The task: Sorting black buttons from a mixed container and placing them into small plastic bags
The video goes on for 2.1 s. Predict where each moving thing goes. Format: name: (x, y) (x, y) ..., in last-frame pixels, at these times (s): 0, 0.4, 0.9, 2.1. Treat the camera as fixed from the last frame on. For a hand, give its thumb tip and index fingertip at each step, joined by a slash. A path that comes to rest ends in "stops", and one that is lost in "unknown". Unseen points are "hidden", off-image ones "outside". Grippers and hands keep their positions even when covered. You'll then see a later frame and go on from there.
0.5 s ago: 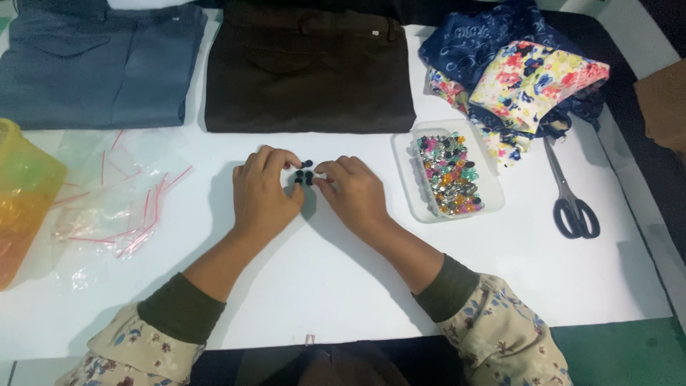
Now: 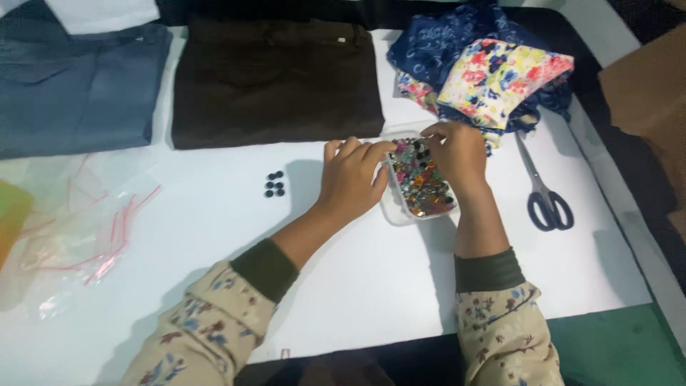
left hand: (382, 170)/(392, 150) (401, 153)/(405, 154) (403, 151)/(408, 151) (409, 154)/(413, 150)
right hand: (433, 140)/(424, 135) (426, 154)/(416, 148) (426, 157)/(418, 153) (429, 160)/(422, 155)

